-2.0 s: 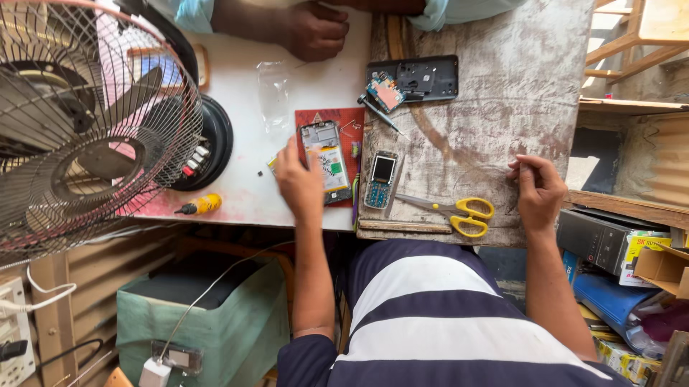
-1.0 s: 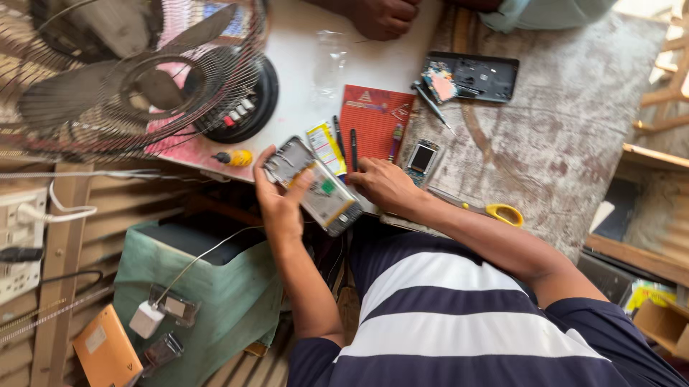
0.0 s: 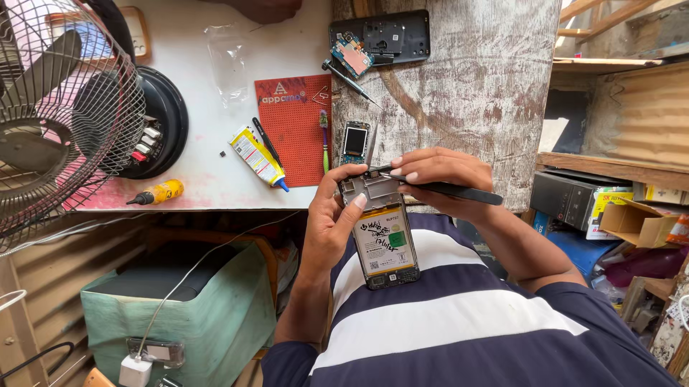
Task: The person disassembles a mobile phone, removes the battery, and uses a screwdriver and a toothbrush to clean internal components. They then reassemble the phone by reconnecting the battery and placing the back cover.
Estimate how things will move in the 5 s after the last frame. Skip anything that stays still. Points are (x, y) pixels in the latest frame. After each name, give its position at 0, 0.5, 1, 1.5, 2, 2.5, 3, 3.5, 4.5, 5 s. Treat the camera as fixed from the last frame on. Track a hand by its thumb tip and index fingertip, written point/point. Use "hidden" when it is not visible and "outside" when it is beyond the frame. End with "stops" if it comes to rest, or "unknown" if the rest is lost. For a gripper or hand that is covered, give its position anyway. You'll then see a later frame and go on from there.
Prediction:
left hand: (363, 199)/(361, 167) (363, 197)/(363, 167) (362, 196)/(363, 167) (368, 194)/(367, 168) (368, 193)/(369, 168) (373, 193)/(376, 169) (372, 193)/(375, 168) (372, 193)/(374, 168) (374, 192)/(377, 167) (385, 185)/(376, 169)
right hand: (402, 188)/(412, 174) (396, 187)/(406, 173) (391, 192)/(400, 181) (405, 187)/(403, 180) (409, 183)/(405, 178) (418, 191)/(412, 181) (417, 191)/(416, 184) (416, 189)/(415, 183) (415, 184)/(415, 179) (410, 188)/(411, 180)

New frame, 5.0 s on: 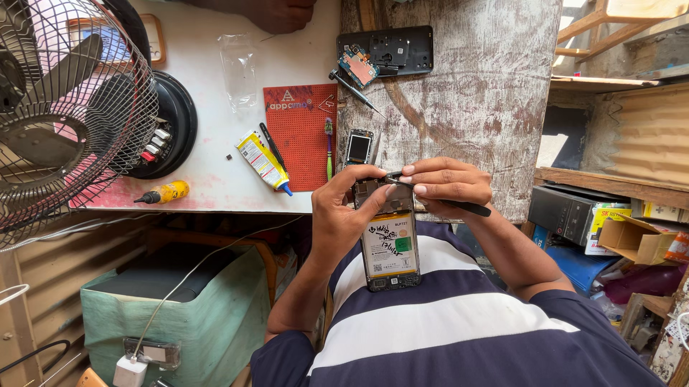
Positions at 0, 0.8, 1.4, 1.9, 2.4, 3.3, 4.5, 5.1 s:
opened smartphone body with battery: (388, 232) (392, 232) (393, 233) (401, 231) (401, 229) (398, 227) (397, 227) (397, 236)
black tweezers: (444, 201) (449, 202) (450, 201) (434, 180) (433, 171) (434, 173) (440, 173) (484, 199)
left hand: (390, 190)/(382, 174) (384, 182)/(385, 169) (385, 186)/(385, 172) (388, 187)/(388, 174) (385, 183)/(383, 176) (373, 180)/(367, 173) (364, 168)/(367, 138) (392, 206)/(389, 177)
right hand: (414, 193)/(416, 186) (418, 189)/(418, 185) (419, 189)/(421, 184) (405, 181)/(404, 164) (404, 177)/(407, 165) (407, 178)/(409, 166) (413, 178)/(415, 168) (448, 200)/(455, 183)

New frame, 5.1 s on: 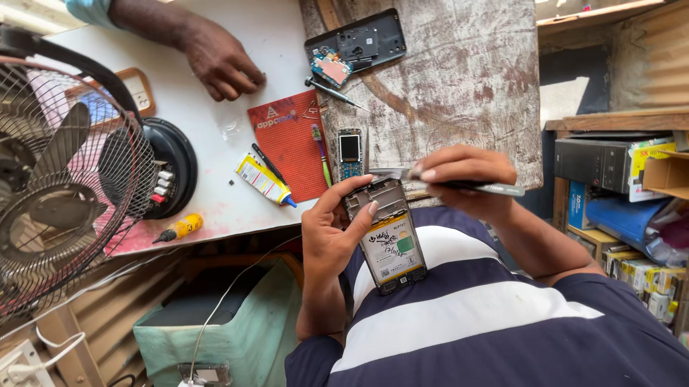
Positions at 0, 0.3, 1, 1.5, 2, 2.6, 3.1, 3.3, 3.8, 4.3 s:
black tweezers: (461, 184) (447, 204) (450, 198) (445, 197) (448, 196) (441, 199) (442, 195) (440, 200) (441, 195) (443, 192)
right hand: (427, 191)/(428, 174) (415, 203)/(415, 192) (416, 201)/(414, 191) (413, 200)/(413, 190) (413, 196)/(415, 188) (409, 197)/(411, 192) stops

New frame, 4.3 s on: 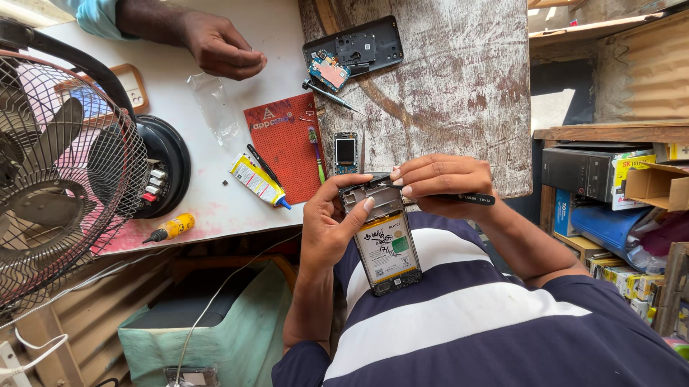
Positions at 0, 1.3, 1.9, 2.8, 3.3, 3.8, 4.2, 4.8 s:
black tweezers: (441, 193) (437, 192) (434, 199) (461, 193) (429, 193) (420, 202) (412, 197) (420, 179)
left hand: (370, 204)/(366, 178) (366, 203)/(363, 178) (371, 203)/(368, 178) (376, 204)/(373, 178) (390, 199)/(390, 172) stops
right hand: (410, 198)/(406, 189) (405, 196)/(406, 188) (407, 197)/(412, 192) (436, 209)/(433, 185) (423, 195)/(401, 174) (418, 184)/(401, 174) (415, 192)/(397, 170) (400, 193)/(403, 170)

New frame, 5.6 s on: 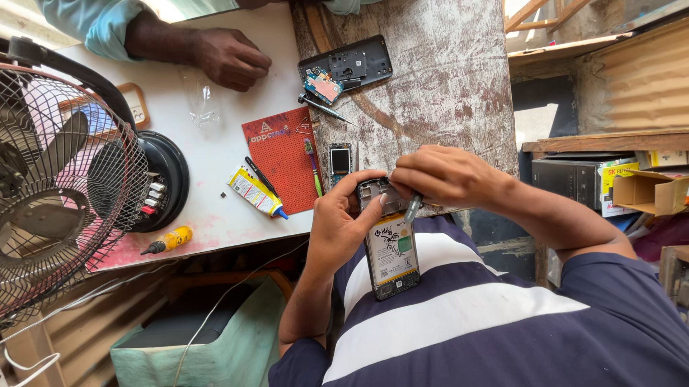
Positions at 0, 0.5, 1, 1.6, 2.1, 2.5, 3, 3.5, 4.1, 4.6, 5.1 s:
opened smartphone body with battery: (389, 238) (381, 234) (379, 233) (377, 231) (368, 237) (311, 245) (298, 255) (256, 183) (256, 155) (247, 156) (303, 195)
black tweezers: (415, 203) (473, 153) (490, 135) (467, 125) (412, 119) (419, 120) stops
purple and green toothbrush: (313, 168) (313, 168) (313, 168) (313, 168) (313, 168) (313, 168) (310, 165) (311, 176) (301, 153) (292, 138) (332, 137)
left hand: (385, 200)/(384, 174) (370, 203)/(368, 178) (365, 202)/(363, 177) (364, 199)/(362, 174) (356, 205)/(347, 183) (287, 223)/(274, 206) (267, 232)/(258, 218) (232, 161)/(220, 150) (235, 129)/(224, 117) (225, 130)/(215, 117) (280, 165)/(254, 144)
right hand: (404, 188)/(394, 171) (452, 151)/(446, 146) (465, 131)/(472, 125) (441, 122)/(449, 101) (407, 131)/(402, 120) (339, 207)/(320, 199) (321, 197)/(319, 192) (318, 194)/(318, 189) (315, 182)/(314, 176) (304, 167)/(304, 158) (354, 140)/(339, 126)

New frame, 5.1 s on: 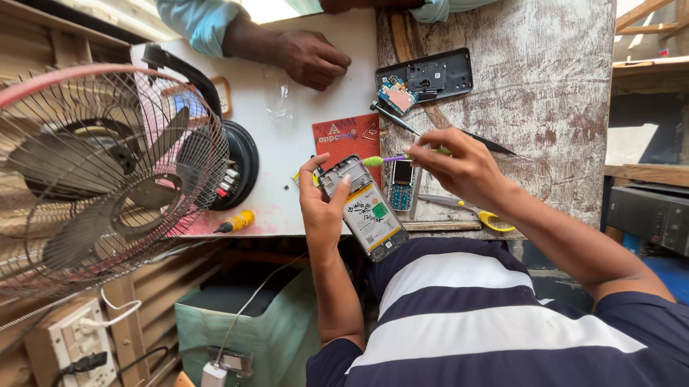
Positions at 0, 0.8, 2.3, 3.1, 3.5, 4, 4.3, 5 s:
opened smartphone body with battery: (364, 209) (370, 215) (375, 227) (375, 226) (376, 226) (378, 229) (380, 230) (375, 223)
purple and green toothbrush: (401, 158) (389, 177) (399, 178) (396, 182) (396, 176) (400, 182) (403, 182) (400, 175)
left hand: (347, 178)/(327, 155) (362, 194)/(347, 179) (369, 195)/(355, 178) stops
right hand: (421, 162)/(409, 149) (431, 177)/(402, 168) (424, 173)/(408, 167) (420, 177)/(409, 171) (422, 170)/(410, 163) (436, 193)/(406, 179) (433, 187)/(405, 180) (434, 183)/(404, 178)

